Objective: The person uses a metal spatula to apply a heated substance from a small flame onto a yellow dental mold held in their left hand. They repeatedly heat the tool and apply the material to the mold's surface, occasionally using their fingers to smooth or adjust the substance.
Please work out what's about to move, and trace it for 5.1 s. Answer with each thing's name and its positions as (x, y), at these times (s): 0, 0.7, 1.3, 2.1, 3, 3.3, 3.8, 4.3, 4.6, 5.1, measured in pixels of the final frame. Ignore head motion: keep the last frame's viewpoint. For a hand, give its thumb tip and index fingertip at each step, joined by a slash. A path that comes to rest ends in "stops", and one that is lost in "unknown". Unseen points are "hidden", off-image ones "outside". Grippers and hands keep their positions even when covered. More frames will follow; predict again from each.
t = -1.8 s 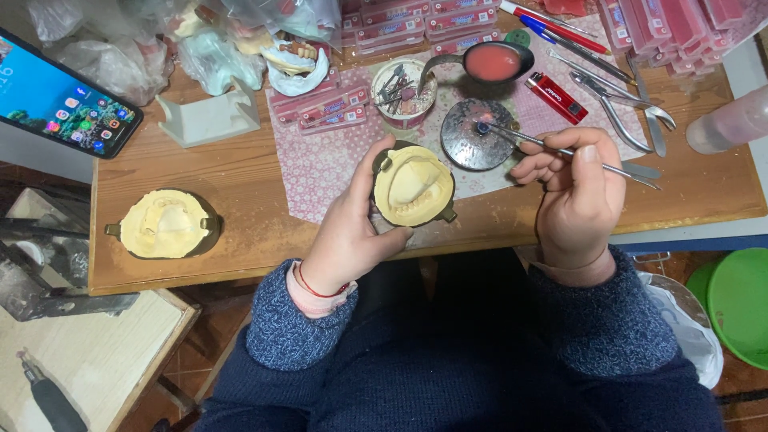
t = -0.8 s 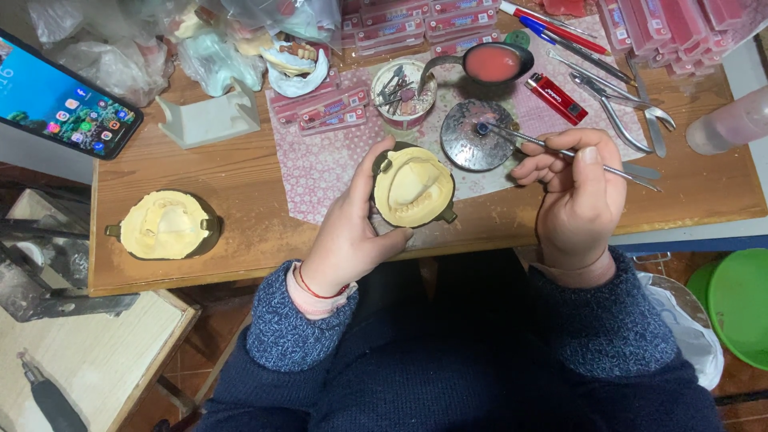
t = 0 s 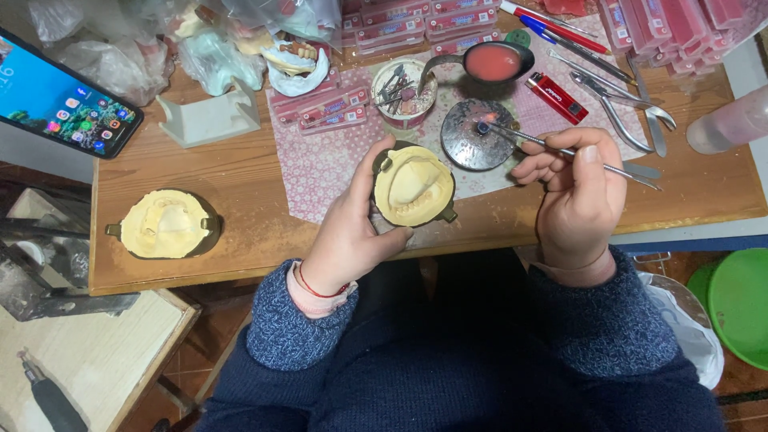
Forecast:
double-ended metal wax spatula: (574, 154) (574, 154) (574, 153) (576, 154) (575, 153) (576, 152) (527, 220) (500, 240) (500, 241) (474, 226)
right hand: (594, 144)/(558, 143) (594, 144)/(559, 143) (595, 144)/(559, 143) (596, 142)/(561, 143) (597, 143)/(561, 142) (597, 143)/(561, 142) (520, 203)/(531, 206) (499, 236)/(480, 228) (499, 228)/(479, 229) (449, 210)/(450, 223)

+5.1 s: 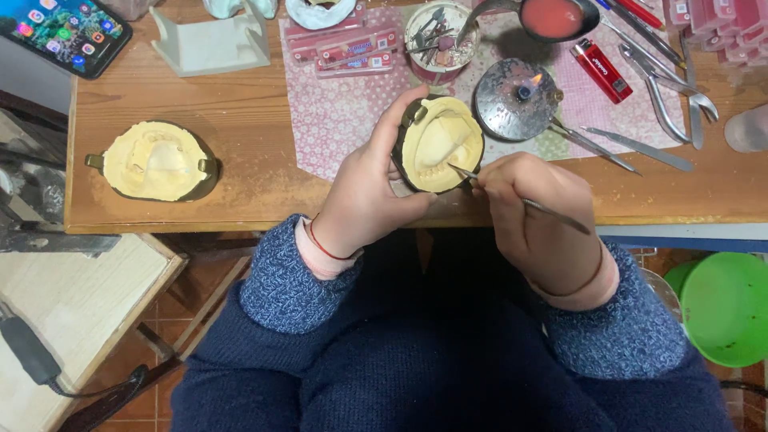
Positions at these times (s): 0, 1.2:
right hand: (494, 177)/(490, 192) (489, 182)/(473, 172)

